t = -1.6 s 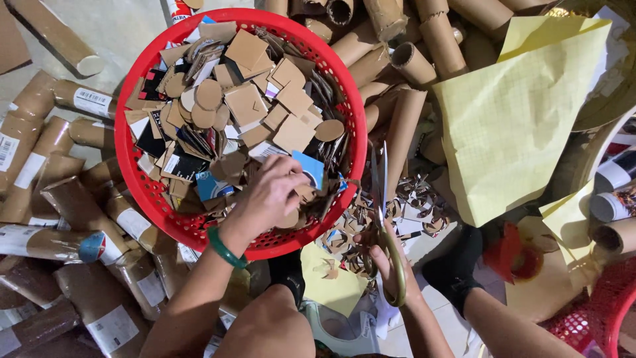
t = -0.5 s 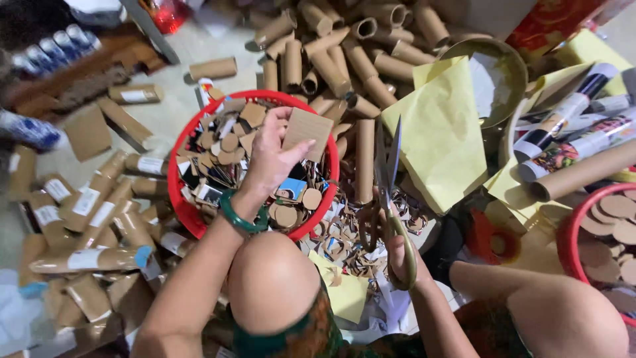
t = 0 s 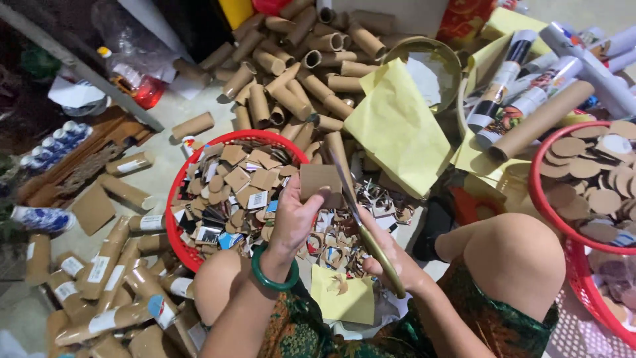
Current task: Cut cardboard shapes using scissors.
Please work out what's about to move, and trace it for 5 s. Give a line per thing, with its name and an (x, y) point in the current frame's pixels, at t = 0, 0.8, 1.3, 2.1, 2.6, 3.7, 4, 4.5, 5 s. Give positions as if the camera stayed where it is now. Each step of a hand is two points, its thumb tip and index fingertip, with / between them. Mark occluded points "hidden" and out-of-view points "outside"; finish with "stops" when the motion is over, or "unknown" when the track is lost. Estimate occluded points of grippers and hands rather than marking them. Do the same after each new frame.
gold-handled scissors: (358, 221) (360, 233) (362, 233) (356, 233) (356, 240) (355, 244) (347, 241) (351, 241) (353, 244)
plain brown cardboard piece: (321, 185) (320, 199) (319, 193) (324, 205) (314, 204) (316, 209) (313, 197) (319, 202) (324, 212)
left hand: (325, 192)/(324, 173) (322, 205)/(326, 186) (316, 197)/(310, 179) (313, 201)/(306, 192) (307, 194)/(304, 188) (316, 199)/(306, 189) (315, 201)/(316, 193) (323, 208)/(325, 195) (329, 221)/(331, 212)
right hand: (366, 265)/(356, 203) (375, 277)/(356, 226) (368, 261)/(353, 229) (372, 266)/(352, 226) (370, 269)/(349, 236) (370, 270)/(345, 239) (358, 278)/(346, 229) (363, 267)/(346, 236) (368, 271)/(344, 238)

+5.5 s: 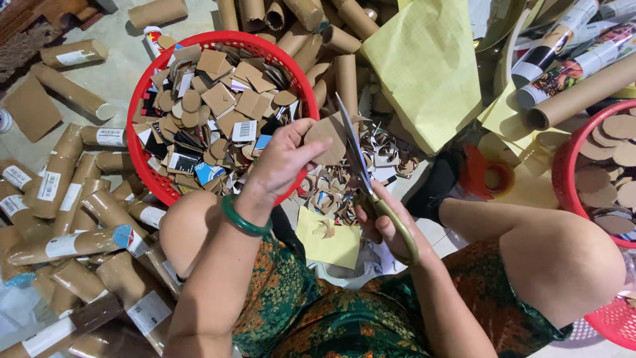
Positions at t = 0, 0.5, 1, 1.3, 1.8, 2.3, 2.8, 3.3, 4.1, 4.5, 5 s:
gold-handled scissors: (370, 192) (367, 187) (369, 192) (369, 190) (376, 184) (382, 175) (372, 176) (370, 175) (379, 171) (386, 169) (363, 179)
plain brown cardboard piece: (325, 140) (331, 143) (325, 148) (335, 162) (337, 144) (333, 139) (320, 121) (340, 139) (330, 128) hidden hidden
left hand: (331, 150)/(336, 140) (337, 147)/(341, 138) (334, 151)/(336, 144) (343, 168)/(346, 158) (341, 150)/(343, 139) (321, 131)/(333, 131) (304, 121)/(303, 117) (327, 140)/(327, 140) (321, 137)/(320, 136) (274, 137)/(262, 125) (278, 148)/(263, 139)
right hand: (386, 226)/(353, 185) (386, 232)/(360, 172) (380, 222)/(356, 186) (387, 230)/(363, 182) (394, 218)/(363, 189) (394, 196)/(365, 172) (388, 204)/(362, 167) (380, 206)/(363, 165) (380, 189)/(367, 174) (391, 178)/(374, 168) (360, 191)/(351, 180)

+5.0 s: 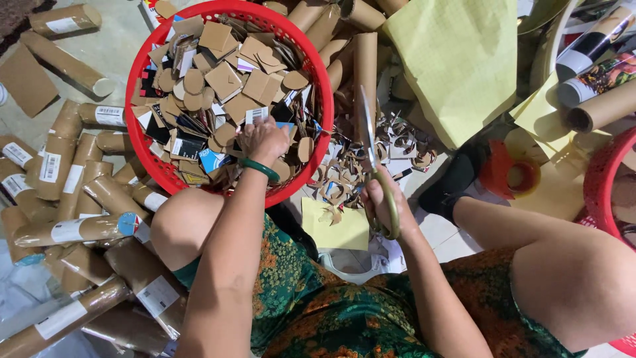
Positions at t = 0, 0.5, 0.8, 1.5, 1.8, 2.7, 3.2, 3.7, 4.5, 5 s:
gold-handled scissors: (375, 167) (374, 168) (371, 164) (378, 171) (375, 175) (383, 171) (387, 176) (381, 176) stops
cardboard piece with white label: (256, 116) (251, 114) (247, 116) hidden (237, 144) hidden hidden hidden hidden hidden
left hand: (286, 127)/(271, 116) (280, 122)/(269, 111) (305, 115)/(295, 106) (319, 90)/(311, 77) (339, 104)/(331, 87) (343, 118)/(346, 92) (341, 123)/(340, 99) (341, 127)/(345, 111) (340, 112)/(328, 93) (338, 109)/(335, 90)
right hand: (370, 180)/(362, 167) (370, 182)/(366, 166) (366, 182)/(364, 166) (387, 206)/(378, 158) (380, 215)/(378, 155) (389, 214)/(379, 158) (401, 219)/(369, 169) (394, 219)/(369, 164) (397, 218)/(364, 164) (382, 204)/(363, 168)

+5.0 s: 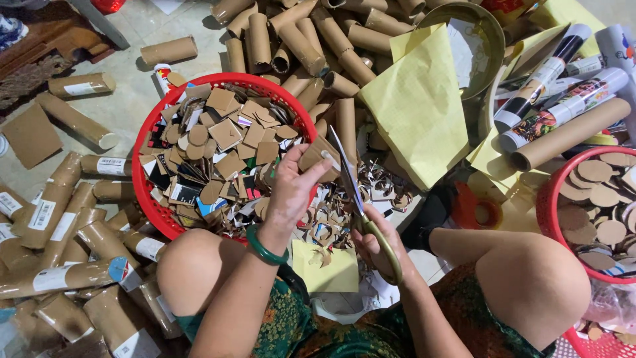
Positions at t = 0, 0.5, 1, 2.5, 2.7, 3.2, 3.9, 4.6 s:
gold-handled scissors: (362, 214) (356, 218) (364, 221) (368, 220) (370, 222) (388, 205) (356, 209) (356, 208)
cardboard piece with white label: (320, 159) (319, 170) (323, 173) (330, 180) (326, 180) (266, 173) hidden hidden
cardboard piece with blue side: hidden hidden hidden hidden hidden (299, 173) (300, 173) (329, 159)
left hand: (326, 162)/(323, 147) (325, 174)/(329, 157) (332, 178)/(333, 163) (324, 179)/(327, 167) (321, 177)/(325, 167) (266, 165)/(260, 156) (296, 177)/(298, 167) (324, 158)/(327, 146)
right hand: (368, 238)/(349, 210) (365, 263)/(359, 204) (376, 256)/(353, 216) (378, 252)/(357, 209) (376, 252)/(361, 214) (395, 209)/(373, 202) (349, 223)/(350, 207) (353, 229)/(354, 195)

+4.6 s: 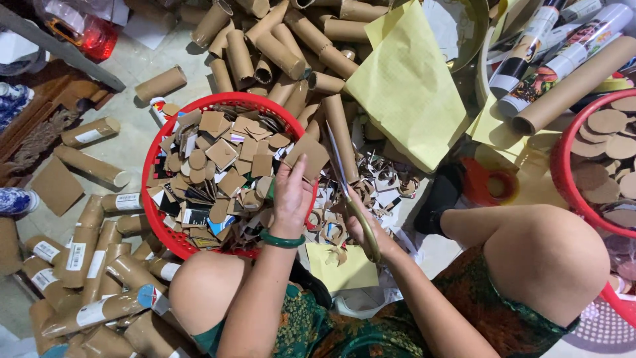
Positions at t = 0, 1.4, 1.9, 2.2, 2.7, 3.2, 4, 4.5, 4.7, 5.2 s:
gold-handled scissors: (348, 199) (353, 197) (396, 187) (379, 165) (370, 174) (364, 159) (343, 156) (338, 184) stops
cardboard piece with blue side: (307, 157) (318, 163) (330, 147) (310, 143) (302, 146) (306, 146) (280, 122) (298, 135) (300, 145) (295, 150)
left hand: (305, 157)/(307, 144) (318, 166)/(324, 158) (329, 153)/(341, 140) (312, 140)/(322, 135) (309, 143)/(309, 132) (315, 143)/(315, 131) (285, 125)/(286, 112) (307, 142)/(307, 133) (313, 151)/(313, 144) (304, 158)/(307, 146)
right hand: (345, 220)/(345, 187) (358, 224)/(347, 189) (421, 241)/(379, 161) (403, 205)/(369, 160) (378, 202)/(366, 177) (381, 189)/(353, 156) (342, 190)/(339, 156) (356, 214)/(335, 176) (345, 216)/(335, 173) (355, 217)/(330, 183)

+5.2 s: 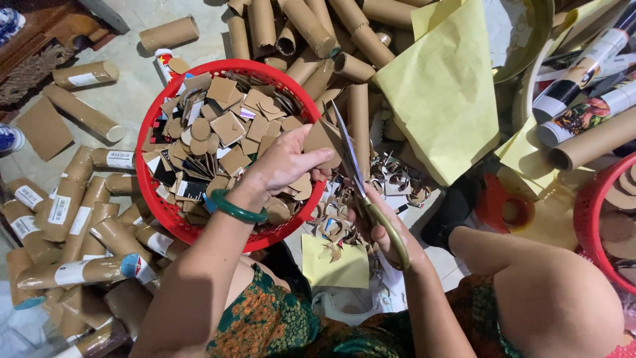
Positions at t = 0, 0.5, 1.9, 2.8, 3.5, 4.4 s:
gold-handled scissors: (362, 194) (364, 196) (368, 192) (376, 183) (373, 182) (370, 181)
left hand: (330, 152)/(334, 139) (327, 152)/(330, 141) (325, 143)/(326, 137) (298, 174)/(296, 164) (298, 166)/(289, 133) (330, 137)/(326, 107)
right hand: (380, 233)/(353, 183) (379, 223)/(344, 190) (385, 217)/(351, 192) (376, 191)/(365, 178) (373, 195)/(363, 174) (362, 200)/(366, 162)

